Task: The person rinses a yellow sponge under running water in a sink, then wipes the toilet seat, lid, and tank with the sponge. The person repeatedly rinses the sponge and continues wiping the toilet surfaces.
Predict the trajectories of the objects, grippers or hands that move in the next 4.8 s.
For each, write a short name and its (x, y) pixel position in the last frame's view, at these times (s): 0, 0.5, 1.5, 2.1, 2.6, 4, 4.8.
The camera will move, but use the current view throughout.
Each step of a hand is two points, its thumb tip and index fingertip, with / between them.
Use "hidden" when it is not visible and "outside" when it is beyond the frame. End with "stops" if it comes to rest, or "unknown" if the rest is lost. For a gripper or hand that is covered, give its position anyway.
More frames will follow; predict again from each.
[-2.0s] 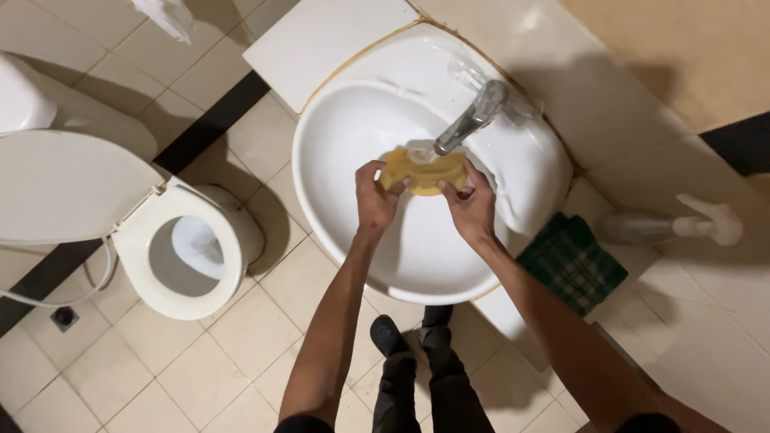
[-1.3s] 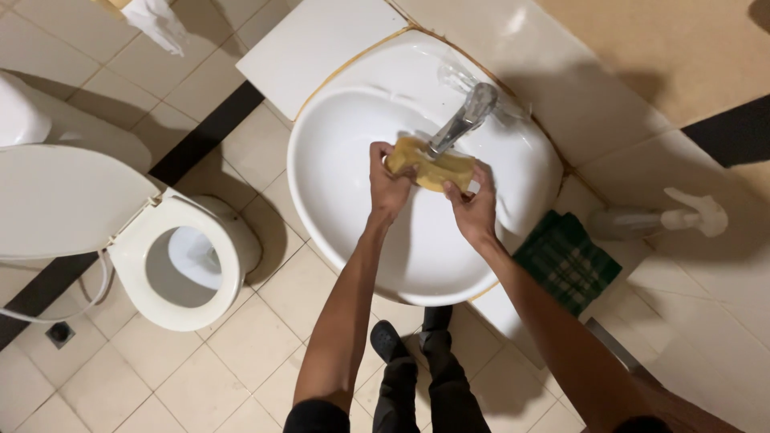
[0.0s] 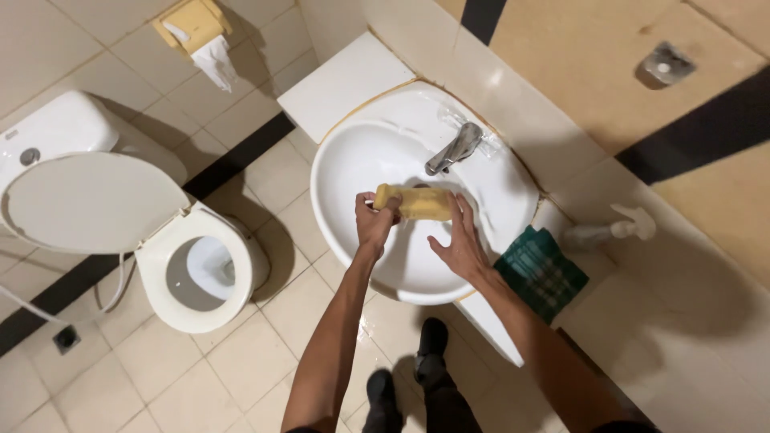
yellow sponge: (416, 202) (494, 250) (514, 299) stops
white toilet lid: (90, 202) (90, 202) (90, 202) (90, 202) (90, 202) (105, 228) (117, 230)
left hand: (399, 197)/(380, 198) (484, 235)/(460, 231) (501, 273)/(508, 223) (369, 333)/(350, 282) outside (31, 278)/outside (36, 260)/(33, 244)
right hand: (430, 241)/(451, 192) (510, 279)/(532, 244) (553, 295)/(601, 255) (463, 333)/(506, 268) (190, 371)/(174, 303) (80, 226)/(65, 187) (90, 209)/(86, 203)

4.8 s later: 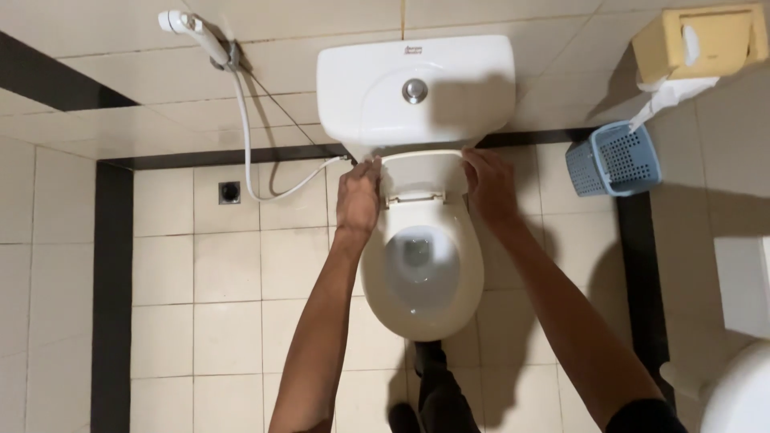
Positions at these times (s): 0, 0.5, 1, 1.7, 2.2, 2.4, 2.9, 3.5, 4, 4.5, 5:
white toilet lid: (421, 172) (426, 193) (425, 205) (415, 231) (413, 239) (418, 252) stops
left hand: (371, 177)/(377, 156) (377, 239)/(386, 217) (383, 270)/(395, 252) (374, 294)/(389, 274) (392, 303)/(386, 283) (395, 317)/(389, 295) outside/(464, 399) outside outside outside outside
right hand: (464, 163)/(464, 152) (472, 221)/(471, 215) (469, 263)/(468, 257) (446, 294)/(450, 288) (443, 309)/(448, 287) (448, 323)/(457, 296) (543, 428)/(584, 388) outside outside outside outside

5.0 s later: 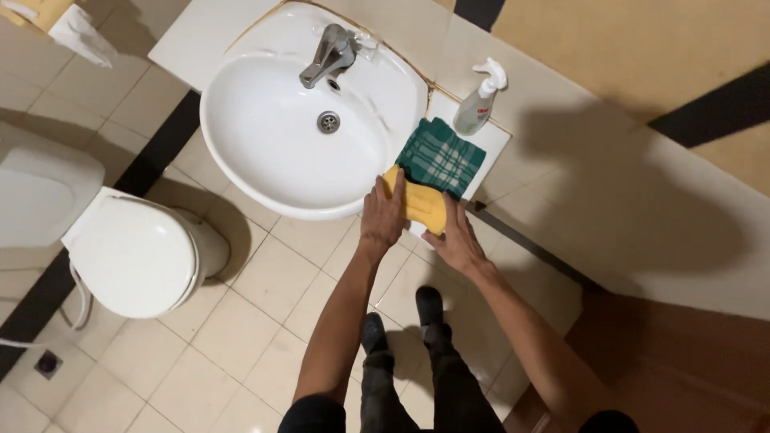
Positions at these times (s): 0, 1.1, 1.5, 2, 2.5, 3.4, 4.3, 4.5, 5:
yellow sponge: (420, 203) (203, 347) outside outside outside outside outside outside outside
left hand: (404, 222)/(398, 169) (226, 373)/(155, 347) outside outside outside outside outside outside outside
right hand: (424, 236)/(445, 191) (239, 363)/(212, 313) outside outside outside outside outside outside outside

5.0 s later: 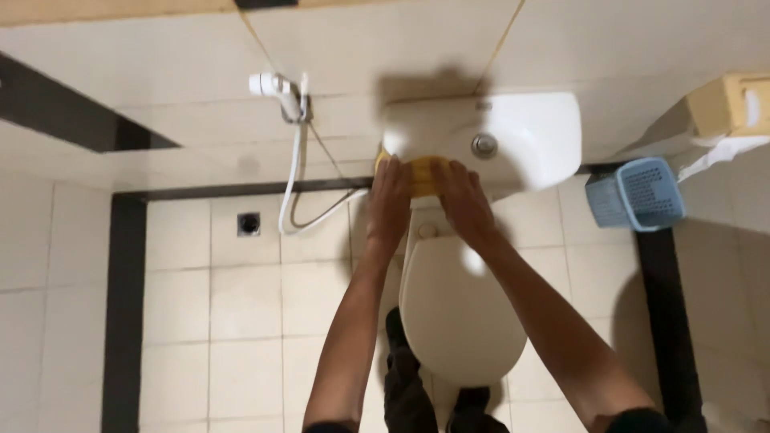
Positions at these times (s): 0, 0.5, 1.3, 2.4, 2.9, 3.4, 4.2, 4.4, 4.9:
yellow sponge: (420, 176) (424, 131) (442, 182) (423, 124) (426, 156) (429, 183) (431, 145) (452, 131) (520, 120)
left hand: (396, 195)/(405, 165) (406, 157)/(405, 123) (429, 208)/(427, 182) (409, 146)/(407, 116) (413, 182)/(408, 148) (419, 207)/(409, 179) (436, 170)/(419, 149) (450, 156)/(437, 133) (513, 141)/(502, 124)
right hand: (442, 195)/(436, 160) (455, 157)/(445, 123) (467, 197)/(454, 168) (450, 140)/(440, 103) (445, 176)/(441, 141) (458, 198)/(441, 169) (471, 148)/(443, 122) (496, 138)/(468, 112) (564, 131)/(540, 104)

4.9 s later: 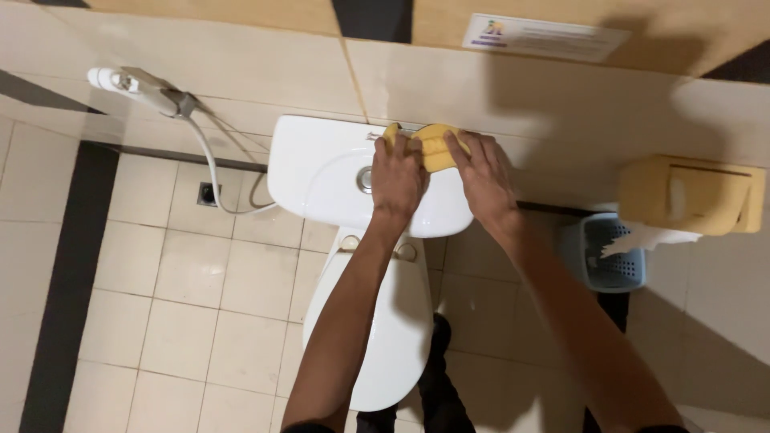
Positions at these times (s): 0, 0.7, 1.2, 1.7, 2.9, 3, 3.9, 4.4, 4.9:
yellow sponge: (431, 147) (441, 202) (446, 199) (427, 152) (306, 207) (306, 204) (402, 163) (422, 189) (430, 205)
left hand: (421, 168)/(414, 147) (427, 222)/(430, 187) (411, 236)/(430, 184) (401, 169)/(409, 142) (300, 225)/(292, 201) (298, 223)/(291, 199) (389, 180)/(389, 158) (405, 208)/(404, 180) (405, 225)/(408, 193)
right hand: (476, 170)/(451, 134) (465, 231)/(463, 196) (468, 228)/(468, 196) (452, 179)/(447, 143) (331, 225)/(310, 195) (336, 218)/(315, 192) (444, 183)/(422, 154) (448, 213)/(436, 182) (452, 230)/(446, 197)

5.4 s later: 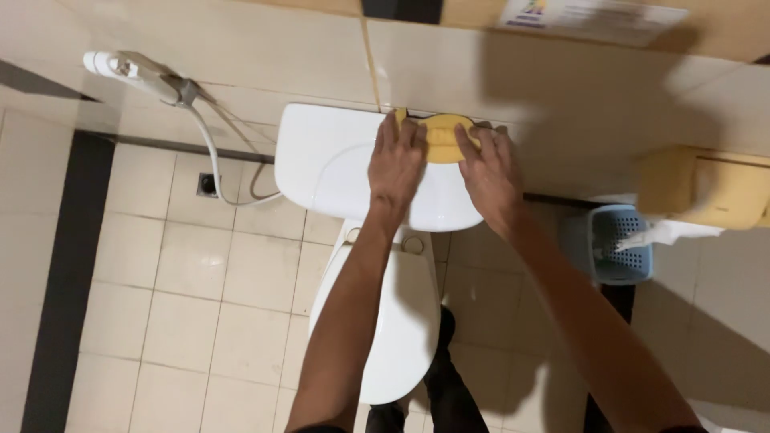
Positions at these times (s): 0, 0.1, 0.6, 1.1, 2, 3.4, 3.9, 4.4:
yellow sponge: (439, 136) (425, 133) (315, 145) (317, 184) (465, 156) (355, 287) (346, 269) (372, 248)
left hand: (411, 149)/(418, 124) (400, 148)/(405, 121) (301, 170)/(296, 140) (300, 203)/(297, 175) (437, 167)/(442, 141) (327, 303)/(341, 278) (338, 279)/(335, 260) (363, 257)/(360, 239)
right hand: (461, 166)/(460, 128) (451, 160)/(448, 124) (351, 161)/(331, 132) (353, 205)/(328, 176) (490, 184)/(488, 147) (383, 310)/(372, 282) (365, 279)/(352, 265) (399, 261)/(385, 241)

